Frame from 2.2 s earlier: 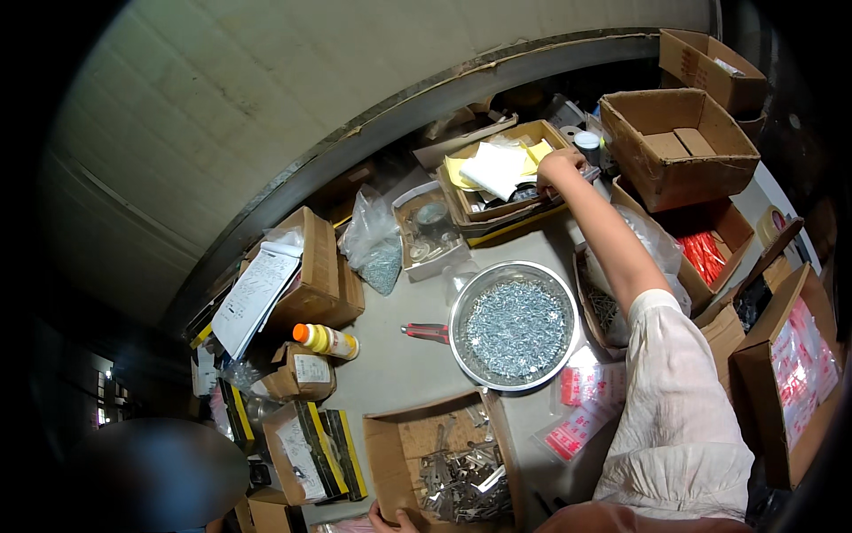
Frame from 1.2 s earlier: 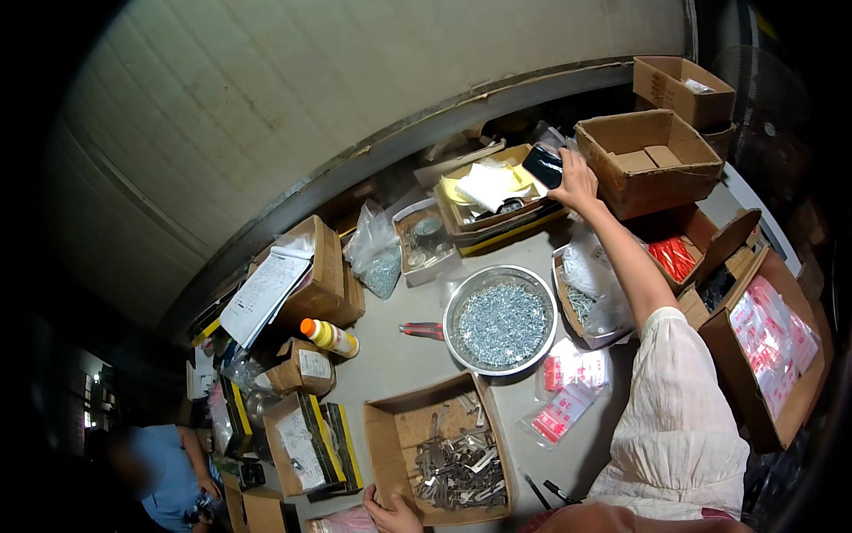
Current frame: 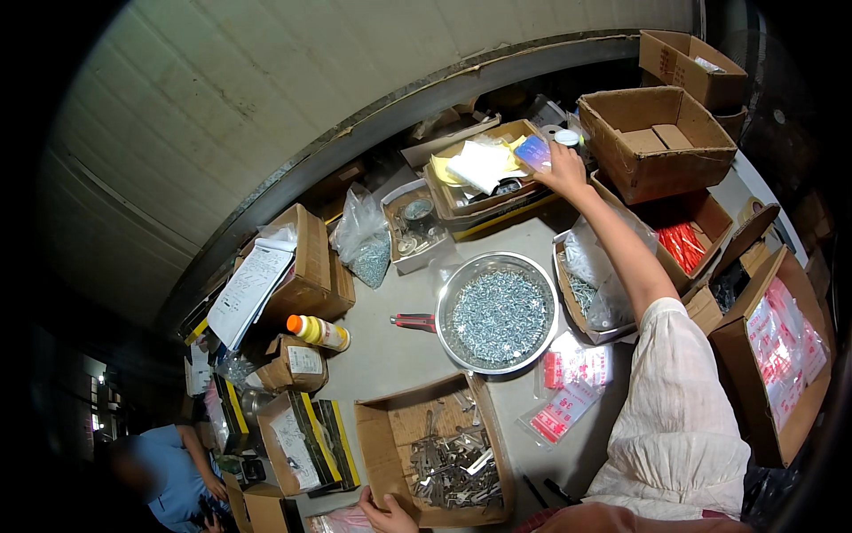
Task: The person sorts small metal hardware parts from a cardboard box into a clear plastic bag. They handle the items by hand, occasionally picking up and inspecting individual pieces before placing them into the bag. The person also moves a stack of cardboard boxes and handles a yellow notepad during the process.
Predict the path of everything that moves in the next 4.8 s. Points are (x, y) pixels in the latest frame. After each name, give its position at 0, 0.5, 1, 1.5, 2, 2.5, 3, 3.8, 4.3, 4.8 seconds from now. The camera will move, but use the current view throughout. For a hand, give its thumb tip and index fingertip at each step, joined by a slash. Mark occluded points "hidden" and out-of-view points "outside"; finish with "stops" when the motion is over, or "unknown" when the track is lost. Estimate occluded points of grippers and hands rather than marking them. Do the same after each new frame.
smartphone: (535, 153) (551, 169) stops
black marker: (558, 490) (558, 490) (566, 488) (626, 432) (649, 403) hidden hidden hidden hidden hidden
thin pen: (535, 493) (535, 493) (535, 493) (615, 430) (639, 405) stops
bunch of red-printed plastic bags: (568, 389) (568, 389) (568, 389) (568, 389) (564, 390) (570, 362) (555, 386) (326, 245) (271, 246) (271, 246)
cardboard box of metal parts: (433, 450) (431, 456) (431, 466) (434, 470) (434, 463) stops
left hand: (389, 496)/(366, 493) (387, 500)/(368, 493) (396, 501)/(384, 490) (414, 510)/(413, 501) (407, 507)/(405, 496) (406, 508)/(406, 497) (409, 510)/(408, 497) (426, 515)/(419, 502) (430, 513)/(417, 504) (428, 519)/(422, 511)
right hand: (534, 175)/(546, 145) (489, 203)/(487, 186) (544, 477)/(559, 452) (625, 447)/(632, 438) (578, 378)/(595, 356) (598, 342)/(607, 320) (574, 382)/(580, 368) (325, 247)/(328, 244) (340, 323)/(341, 314) (525, 481)/(512, 453)

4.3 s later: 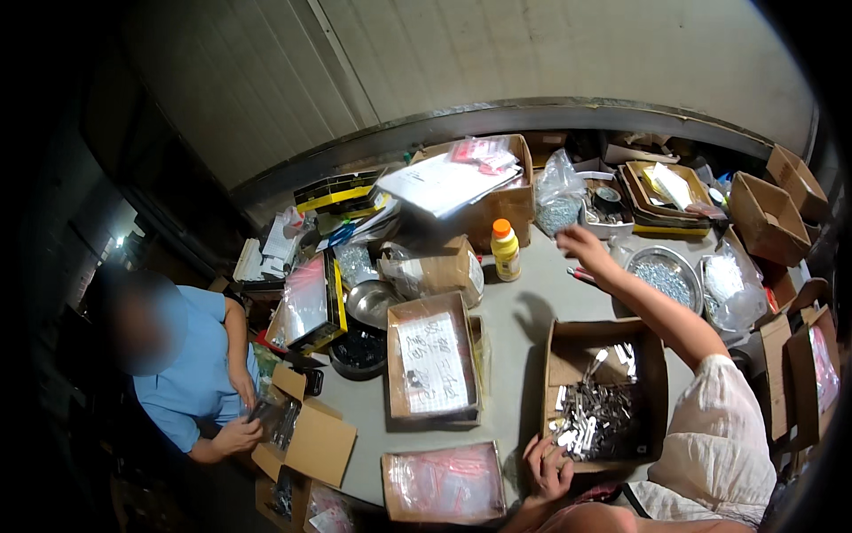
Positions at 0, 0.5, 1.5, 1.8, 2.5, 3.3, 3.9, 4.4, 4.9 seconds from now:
cardboard box of metal parts: (606, 394) (602, 399) (615, 422) (612, 418) (616, 417) (605, 426) (608, 421) (564, 416) (556, 422)
bag of white plastic parts: (724, 276) (724, 276) (724, 276) (715, 272) (762, 243) (686, 432) (701, 423) stops
shallow box of zip bags: (443, 484) (443, 484) (443, 484) (443, 484) (443, 484) (443, 484) (460, 491) (490, 524) (695, 425)
left hand: (570, 459)/(562, 446) (566, 465)/(568, 453) (542, 476)/(554, 463) (542, 478)/(547, 461) (540, 474)/(545, 463) (519, 474)/(524, 465) (504, 519)/(507, 514) outside (664, 487)/(682, 478)
right hand: (561, 243)/(557, 237) (656, 436)/(660, 404) (724, 328)/(721, 314) (741, 258)/(744, 248) (795, 242)/(792, 226) (717, 427)/(718, 429) (653, 450)/(661, 433) (609, 450)/(623, 414) (683, 449)/(675, 435)

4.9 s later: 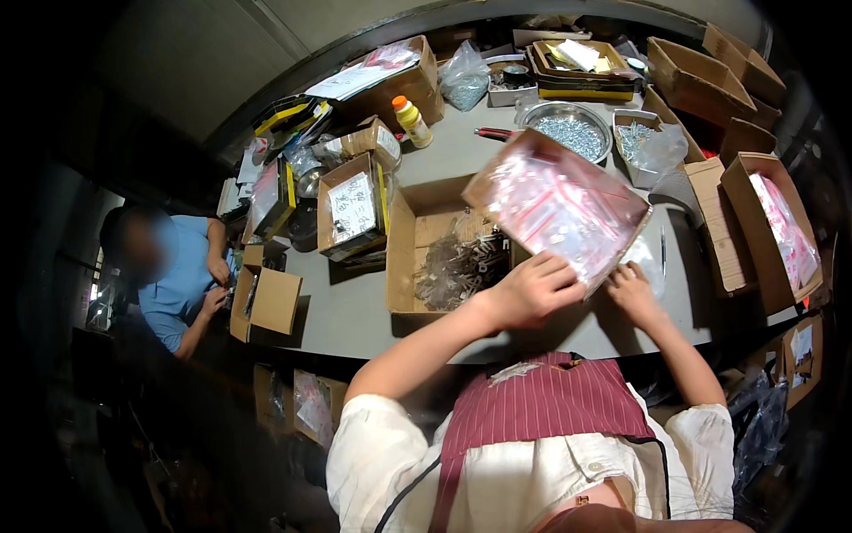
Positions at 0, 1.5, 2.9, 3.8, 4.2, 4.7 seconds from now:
shallow box of zip bags: (558, 211) (563, 250) stops
small clear zip bag: hidden (591, 268) (590, 269) (549, 287) (465, 249) (455, 231)
left hand: (560, 300)/(577, 288) (585, 271)/(588, 248) (576, 261)/(573, 262) (537, 296)/(535, 270) (463, 252)/(467, 246) (446, 221)/(449, 221)
right hand: (620, 298)/(605, 279) (605, 280)/(607, 260) (611, 263)/(608, 269) (568, 278)/(566, 273) (472, 250)/(473, 236) (455, 240)/(456, 231)

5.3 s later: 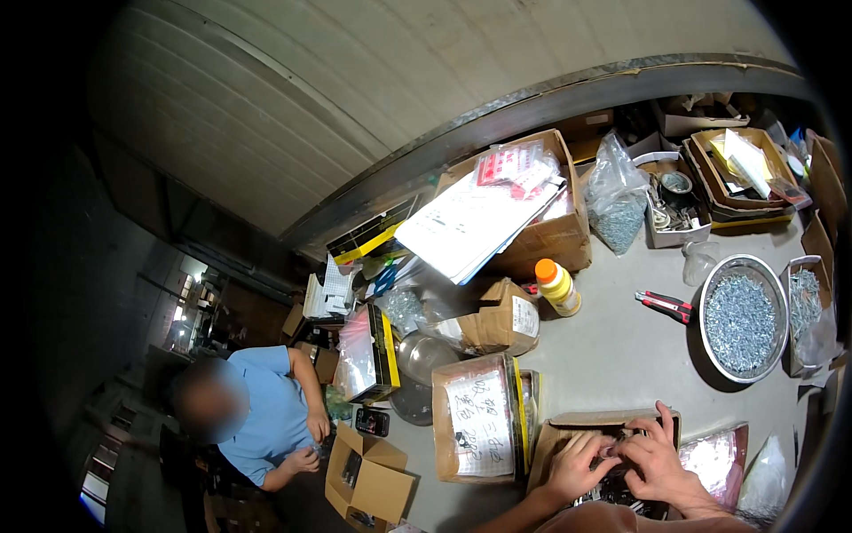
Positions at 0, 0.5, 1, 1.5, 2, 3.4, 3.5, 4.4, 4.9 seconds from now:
small clear zip bag: (611, 453) (603, 500) outside outside outside outside outside (589, 528) outside
bunch of flat metal parts: hidden hidden hidden hidden (627, 481) (603, 523) (602, 524) outside outside
left hand: (617, 459)/(610, 439) (599, 499)/(609, 485) outside outside outside outside/(586, 532) outside (601, 528)/(602, 520) outside/(616, 531)
right hand: (632, 472)/(617, 455) (611, 532)/(591, 513) (634, 500)/(639, 477) (623, 497)/(624, 484) (632, 487)/(623, 478) (616, 523)/(615, 508) (615, 524)/(614, 509) outside/(615, 527) outside

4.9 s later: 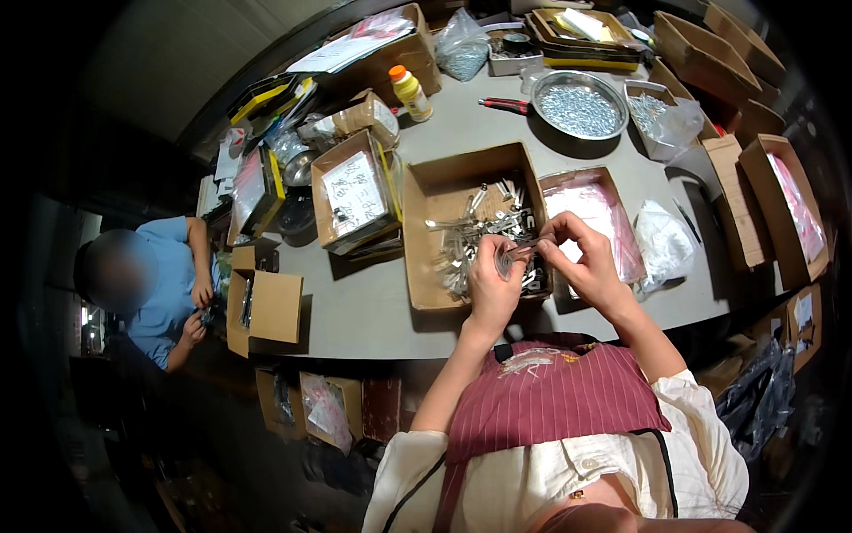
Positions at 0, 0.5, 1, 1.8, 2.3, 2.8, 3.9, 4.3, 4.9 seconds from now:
small clear zip bag: (509, 261) (542, 273) (566, 277) (604, 291) (591, 285) (580, 282) (599, 278) (589, 281) (514, 307)
left hand: (520, 255)/(507, 247) (566, 275)/(555, 268) (589, 277)/(577, 274) (620, 303)/(615, 289) (617, 296)/(606, 290) (606, 293)/(597, 287) (590, 248)/(590, 252) (590, 258)/(586, 261) (488, 305)/(490, 304)
right hand: (544, 245)/(547, 235) (620, 262)/(622, 248) (657, 240)/(659, 237) (641, 275)/(638, 269) (670, 248)/(673, 246) (664, 244)/(666, 231) (615, 260)/(615, 249) (597, 268)/(603, 263) (532, 302)/(538, 295)

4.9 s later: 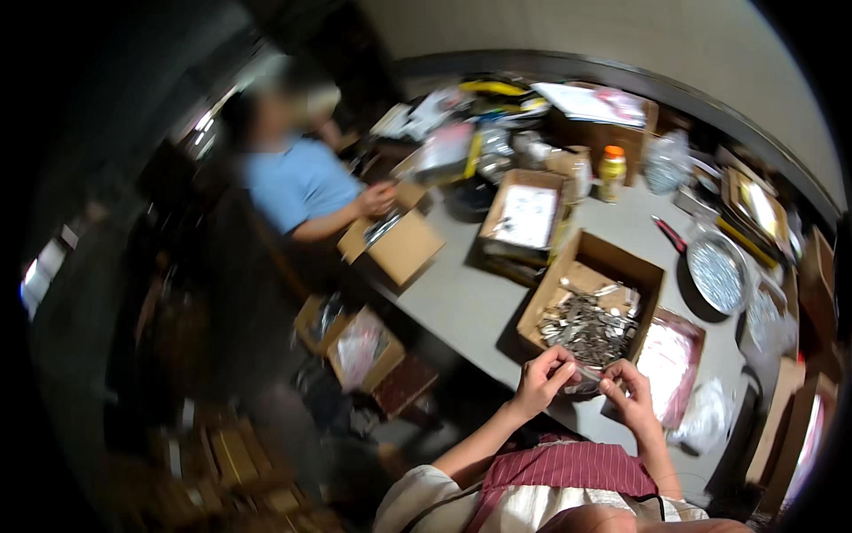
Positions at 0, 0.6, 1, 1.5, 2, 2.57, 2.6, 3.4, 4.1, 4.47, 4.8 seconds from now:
small clear zip bag: (586, 381) (432, 424) (376, 487) (331, 508) (273, 513) (252, 504) (252, 501) hidden hidden hidden hidden
large open carton with yellow tape: hidden (246, 454) (246, 454) (246, 454) (246, 454) (246, 454) (246, 454) (238, 450) (188, 396) (233, 400) (223, 384)
left hand: (571, 366)/(571, 367) (403, 465)/(403, 461) outside outside outside outside outside (244, 510)/(246, 508) (240, 489)/(243, 489) (258, 480)/(260, 480) (276, 465)/(276, 467)
right hand: (600, 387)/(606, 386) (404, 409)/(415, 416) (365, 492)/(371, 489) (327, 512)/(326, 510) (269, 515)/(267, 513) (248, 506)/(250, 505) (246, 503)/(250, 502) (191, 429)/(194, 431) (157, 376)/(158, 373) (193, 368)/(198, 368) (192, 368)/(197, 363)

